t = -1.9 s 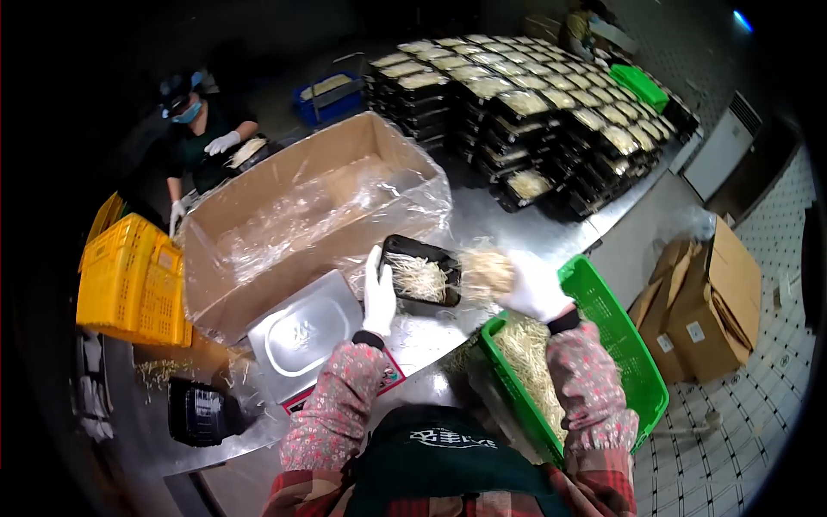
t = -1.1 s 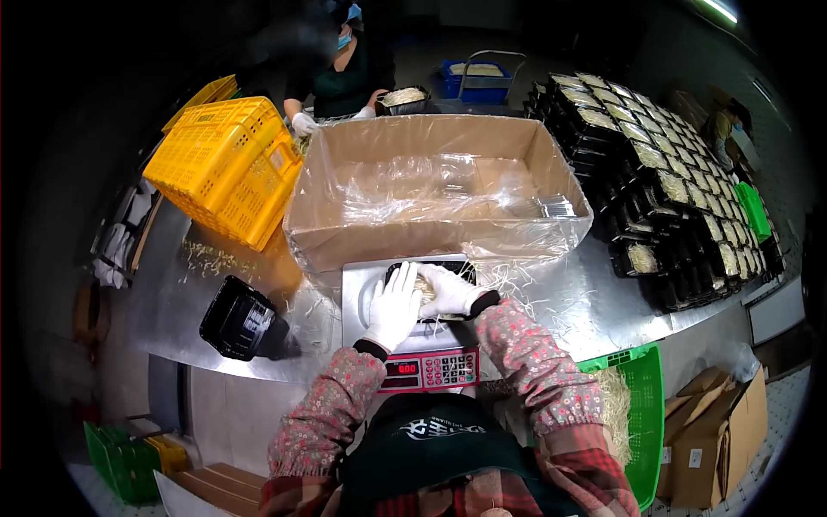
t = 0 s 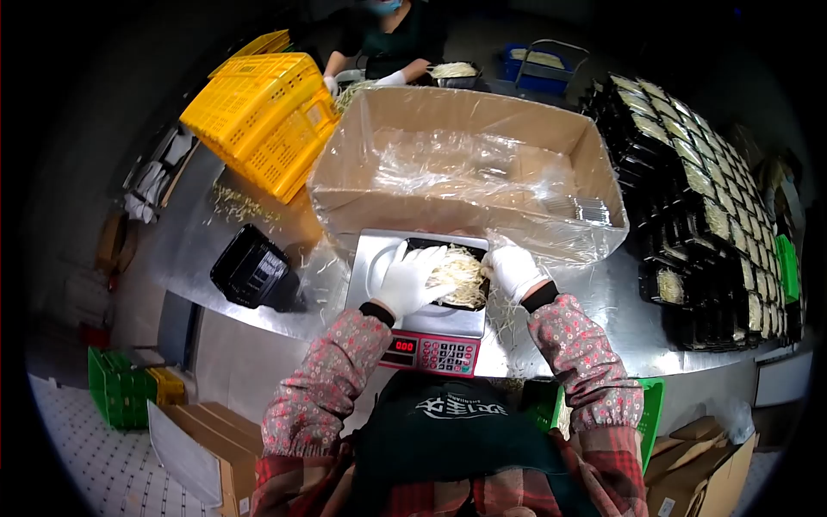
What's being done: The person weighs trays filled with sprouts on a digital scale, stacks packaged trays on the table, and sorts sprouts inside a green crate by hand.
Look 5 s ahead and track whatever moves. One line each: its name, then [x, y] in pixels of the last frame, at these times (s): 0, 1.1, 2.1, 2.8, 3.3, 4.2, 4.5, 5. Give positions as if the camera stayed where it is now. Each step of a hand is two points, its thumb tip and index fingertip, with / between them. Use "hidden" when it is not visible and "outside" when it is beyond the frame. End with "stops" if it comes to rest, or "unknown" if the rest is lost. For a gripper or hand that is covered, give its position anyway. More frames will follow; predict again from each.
black plastic tray: [446, 274] [445, 266] [448, 272] [443, 273] [441, 276] [536, 325] [654, 298] [681, 283]
clear plastic lid: hidden hidden [577, 200] [443, 270] [442, 273] [539, 324] [656, 296] [684, 281]
handful of sprouts: [455, 275] [448, 263] [462, 272] [443, 273] [441, 276] [537, 325] [655, 296] [684, 281]
left hand: [449, 289]/[442, 250] [446, 283]/[451, 245] [449, 288]/[455, 245] [404, 254]/[401, 243] [407, 248]/[409, 243] [487, 313]/[487, 301] [469, 269]/[465, 250] [454, 264]/[442, 238]
right hand: [485, 271]/[490, 266] [438, 272]/[446, 256] [590, 181]/[587, 173] [489, 257]/[490, 249] [477, 247]/[476, 249] [560, 329]/[560, 310] [660, 319]/[659, 316] [664, 306]/[659, 304]

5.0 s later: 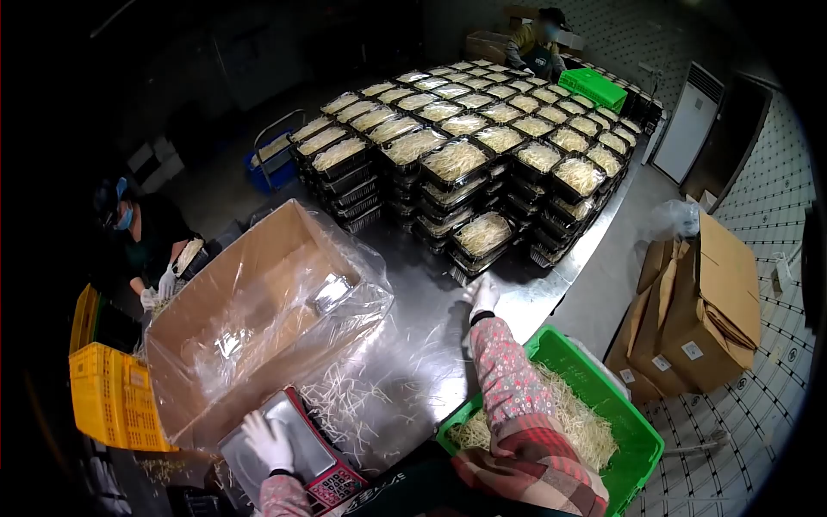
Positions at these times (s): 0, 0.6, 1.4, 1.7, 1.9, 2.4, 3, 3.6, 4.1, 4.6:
black plastic tray: [196, 504] [197, 510] [158, 446] [366, 383] [396, 383] [406, 388] stops
left hand: [278, 425]/[256, 414] [206, 501]/[184, 510] [173, 473]/[168, 474] [354, 419]/[357, 411] [390, 409]/[395, 388] [533, 466]/[547, 460] [547, 462]/[556, 443] [522, 499]/[555, 466] [515, 487]/[555, 454] [510, 457]/[530, 437]
right hand: [484, 272]/[481, 274] [417, 414]/[416, 397] [408, 414]/[410, 404] [380, 494]/[378, 482] [514, 495]/[526, 481] [544, 486]/[552, 468] [567, 483]/[568, 464] [536, 506]/[563, 474] [540, 503]/[571, 463] [567, 491]/[587, 471]

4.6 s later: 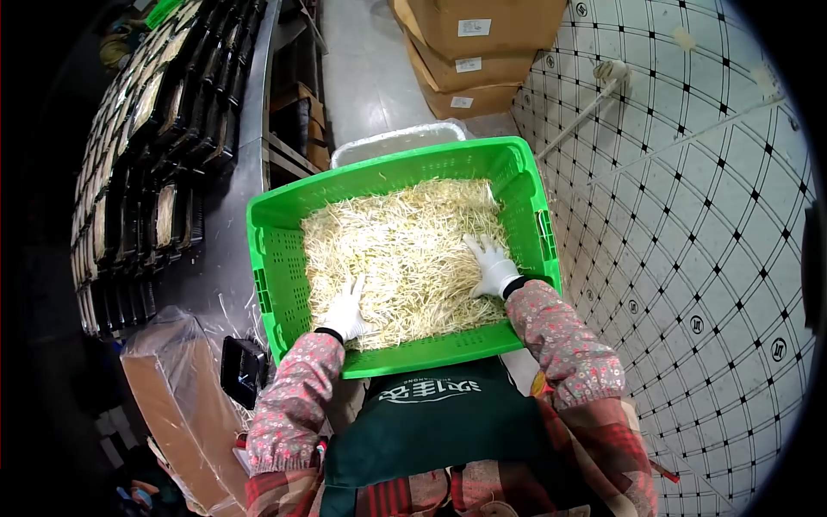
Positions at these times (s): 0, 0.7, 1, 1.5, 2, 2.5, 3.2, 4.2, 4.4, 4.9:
black plastic tray: [243, 371] [243, 371] [243, 371] [243, 371] [243, 371] [243, 371] [233, 369] [260, 487] [257, 493] [253, 511]
handful of sprouts: hidden hidden [427, 244] [415, 240] [399, 293] [410, 232] [375, 251] [253, 486] [258, 495] [252, 510]
left hand: [369, 316]/[363, 281] [402, 316]/[393, 258] [421, 263]/[403, 218] [402, 273]/[396, 230] [389, 302]/[382, 294] [221, 371]/[204, 373] [228, 395]/[226, 393] [264, 492]/[249, 494] [264, 493]/[248, 494] outside
right hand: [474, 278]/[469, 241] [451, 273]/[444, 205] [452, 263]/[442, 228] [438, 233]/[424, 218] [409, 319]/[396, 250] [416, 251]/[408, 209] [387, 277]/[374, 229] [275, 487]/[258, 484] [275, 492]/[249, 489] [221, 470]/[188, 461]

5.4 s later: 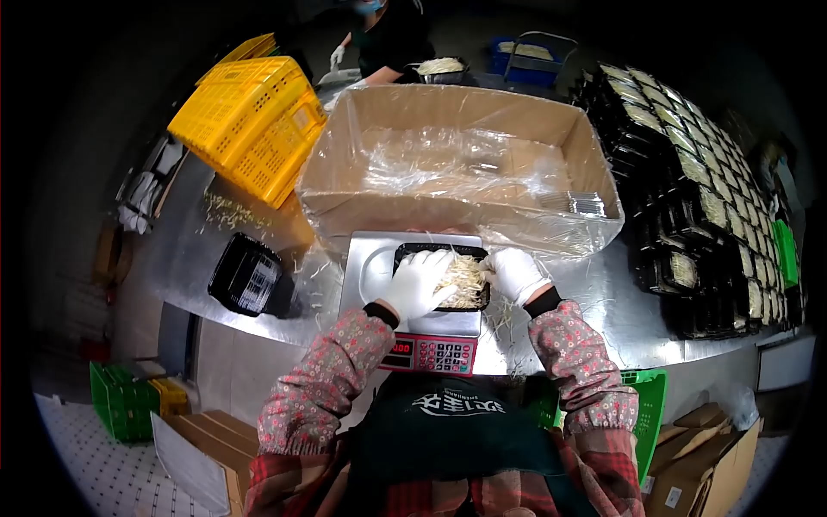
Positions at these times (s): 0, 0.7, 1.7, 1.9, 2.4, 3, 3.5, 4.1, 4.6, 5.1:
black plastic tray: [442, 277] [441, 277] [439, 276] [436, 278] [375, 294] [455, 271] stops
handful of sprouts: [452, 278] [436, 277] [441, 276] [439, 279] [387, 296] [468, 274] [471, 276] [464, 276] [474, 277] [470, 274]
left hand: [453, 290]/[450, 255] [422, 304]/[400, 247] [444, 306]/[432, 250] [444, 304]/[442, 260] [384, 316]/[375, 274] [466, 295]/[457, 251] [468, 297]/[458, 243] [433, 273]/[429, 240] [471, 290]/[469, 256] [471, 295]/[471, 252]
right hand: [483, 277]/[489, 270] [460, 268]/[458, 249] [443, 283]/[467, 246] [428, 303]/[450, 258] [445, 259]/[449, 253] [488, 278]/[487, 268] [546, 270]/[547, 268] [495, 244]/[489, 224] [499, 233]/[499, 221] [566, 196]/[568, 194]

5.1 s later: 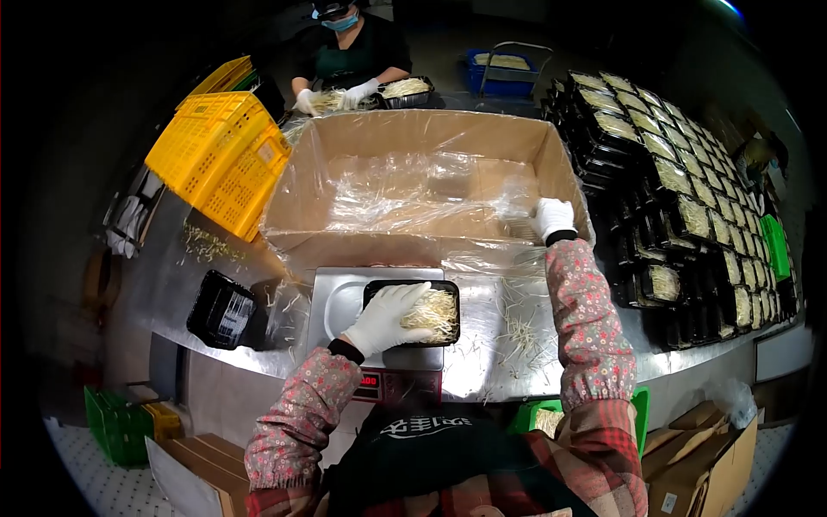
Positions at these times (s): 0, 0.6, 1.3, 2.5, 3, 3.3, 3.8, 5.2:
black plastic tray: [411, 313] [400, 319] [411, 311] [646, 291] [675, 274] stops
black plastic tray: [221, 310] [221, 310] [221, 310] [221, 310] [224, 312] [223, 308] [208, 302] [534, 343]
clear plastic lid: [532, 220] [406, 315] [411, 310] [646, 289] [678, 272] stops
handful of sprouts: [425, 313] [401, 320] [411, 312] [645, 290] [678, 272] stops
left hand: [427, 332]/[426, 289] [365, 323]/[365, 301] [375, 288]/[378, 286] [419, 320]/[418, 299] [246, 318]/[214, 315] [227, 325]/[221, 316] [214, 313]/[206, 326] [541, 438]/[553, 416]
right hand: [533, 219]/[536, 216] [447, 309]/[443, 288] [445, 278]/[445, 283] [653, 311]/[657, 309] [657, 310]/[650, 310] [579, 328]/[579, 320] [459, 338]/[455, 330] [530, 453]/[557, 447]

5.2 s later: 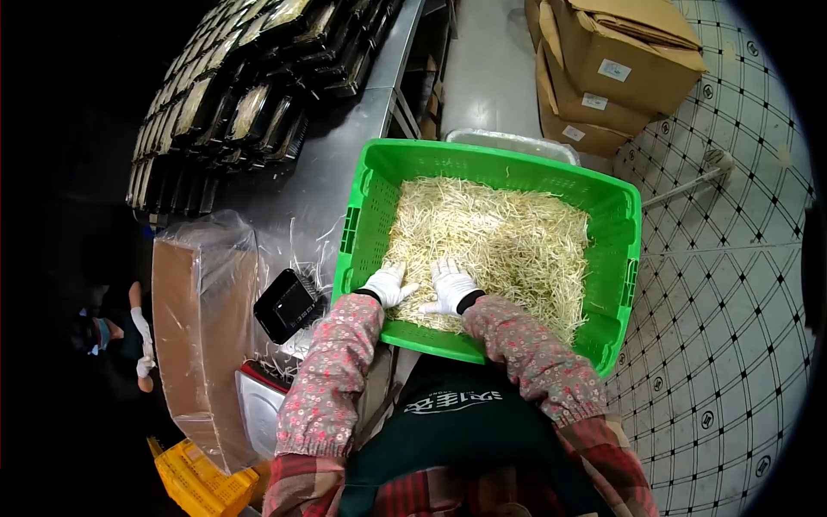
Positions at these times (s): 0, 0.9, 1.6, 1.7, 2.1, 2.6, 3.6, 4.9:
handful of sprouts: hidden [418, 295] [439, 280] [475, 261] hidden hidden hidden [518, 250]
left hand: [418, 285]/[402, 260] [408, 328]/[408, 277] [427, 299]/[430, 266] [460, 282]/[463, 241] [489, 246]/[496, 215] [488, 274]/[492, 254] [479, 334]/[497, 272] [496, 268]/[500, 231]
right hand: [422, 310]/[437, 263] [433, 320]/[434, 275] [458, 295]/[456, 264] [501, 285]/[495, 234] [547, 257]/[556, 223] [549, 276]/[544, 261] [536, 334]/[531, 277] [526, 271]/[537, 232]

